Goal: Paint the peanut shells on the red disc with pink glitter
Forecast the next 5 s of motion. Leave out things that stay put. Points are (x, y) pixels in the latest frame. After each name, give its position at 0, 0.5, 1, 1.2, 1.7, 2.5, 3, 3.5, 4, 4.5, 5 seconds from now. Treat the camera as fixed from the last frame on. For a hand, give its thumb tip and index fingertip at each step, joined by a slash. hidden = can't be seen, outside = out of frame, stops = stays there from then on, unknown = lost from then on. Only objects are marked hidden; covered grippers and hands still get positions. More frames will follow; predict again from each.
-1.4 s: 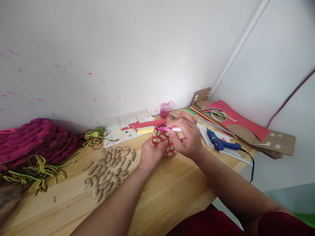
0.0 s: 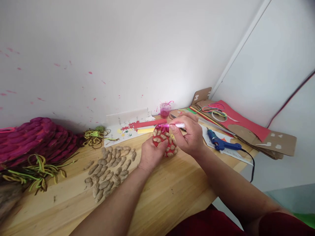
white and pink paint brush: (173, 125) (168, 128) (170, 126) (170, 126) (168, 127) (171, 123) (174, 100) (167, 102) (170, 100) (171, 121) (169, 125)
left hand: (166, 141)/(165, 142) (166, 141)/(165, 143) (167, 141)/(165, 143) (166, 141)/(165, 143) (167, 141)/(166, 143) (167, 140)/(164, 138) stops
right hand: (170, 125)/(169, 127) (168, 127)/(167, 128) (169, 126)/(168, 128) (169, 126)/(169, 128) (169, 126)/(168, 127) (172, 122)/(172, 124) (173, 96)/(173, 99) (165, 101)/(167, 104) (169, 98)/(170, 102) (172, 117)/(172, 119) (171, 122)/(169, 123)

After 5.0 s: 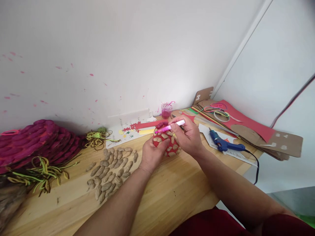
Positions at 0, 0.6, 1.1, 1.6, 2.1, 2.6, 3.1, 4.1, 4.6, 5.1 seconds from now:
white and pink paint brush: (171, 127) (171, 127) (172, 131) (172, 131) (173, 130) (173, 130) (172, 132) (171, 132) stops
right hand: (172, 123)/(171, 124) (173, 126)/(171, 127) (172, 129)/(171, 131) (172, 131)/(171, 132) (174, 129)/(171, 130) (173, 130)/(171, 131) (170, 132)/(168, 132) (172, 132)/(169, 133) (172, 132)/(169, 133) (170, 134)/(168, 135)

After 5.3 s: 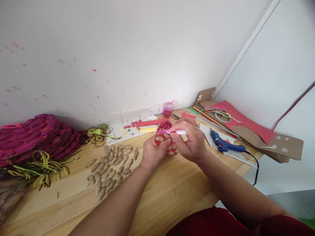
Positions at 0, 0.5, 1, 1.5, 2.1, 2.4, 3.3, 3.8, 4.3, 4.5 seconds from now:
red disc covered with peanut shells: (165, 138) (165, 138) (164, 137) (161, 132) (162, 129) (163, 127) (146, 137) stops
white and pink paint brush: (173, 132) (172, 134) (170, 137) (167, 143) (169, 139) (184, 132) (177, 134) (173, 137) (174, 134) (173, 137)
left hand: (169, 140)/(166, 142) (169, 139)/(166, 143) (169, 140)/(166, 142) (165, 138)/(163, 136) (164, 136)/(164, 135) (164, 133)/(163, 135) (147, 144)/(148, 142) (147, 144)/(147, 143) (146, 144)/(147, 141) (146, 145)/(147, 140)
right hand: (172, 132)/(170, 134) (170, 135)/(169, 135) (167, 137)/(166, 138) (164, 145)/(161, 144) (168, 142)/(165, 141) (185, 134)/(183, 132) (181, 134)/(177, 132) (175, 138)/(173, 135) stops

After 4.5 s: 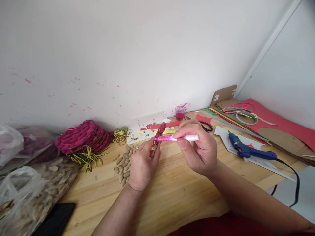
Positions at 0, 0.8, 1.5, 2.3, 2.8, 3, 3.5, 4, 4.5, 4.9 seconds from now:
red disc covered with peanut shells: (157, 140) (157, 139) (158, 140) (160, 146) (160, 148) (160, 148) (159, 148) (160, 149) (161, 150) (163, 152)
white and pink paint brush: (176, 138) (179, 133) (179, 133) (168, 138) (168, 141) (167, 143) (166, 145) (165, 145) (167, 140) (169, 134)
left hand: (158, 145)/(158, 141) (159, 145)/(159, 146) (161, 145)/(158, 151) (162, 145)/(158, 152) (163, 147)/(157, 155) (163, 147)/(157, 154) (162, 147)/(156, 155) (163, 147)/(157, 155) (164, 146)/(160, 149) (167, 147)/(163, 146)
right hand: (178, 139)/(176, 138) (180, 134)/(178, 134) (179, 134)/(177, 134) (171, 138)/(168, 139) (167, 143)/(165, 143) (166, 145)/(165, 145) (164, 147)/(163, 147) (164, 147)/(162, 147) (166, 142)/(164, 143) (169, 134)/(168, 135)

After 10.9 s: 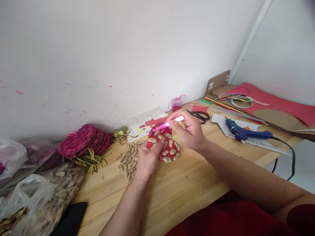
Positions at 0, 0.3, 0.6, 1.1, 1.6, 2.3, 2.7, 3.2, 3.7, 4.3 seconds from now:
right hand: (170, 122)/(168, 124) (169, 122)/(168, 124) (170, 121)/(169, 122) (170, 121)/(169, 123) (172, 118)/(171, 119) (171, 119)/(170, 121) (171, 120)/(169, 122) (169, 123)/(167, 126) (168, 125)/(167, 127) (166, 130)/(165, 131)

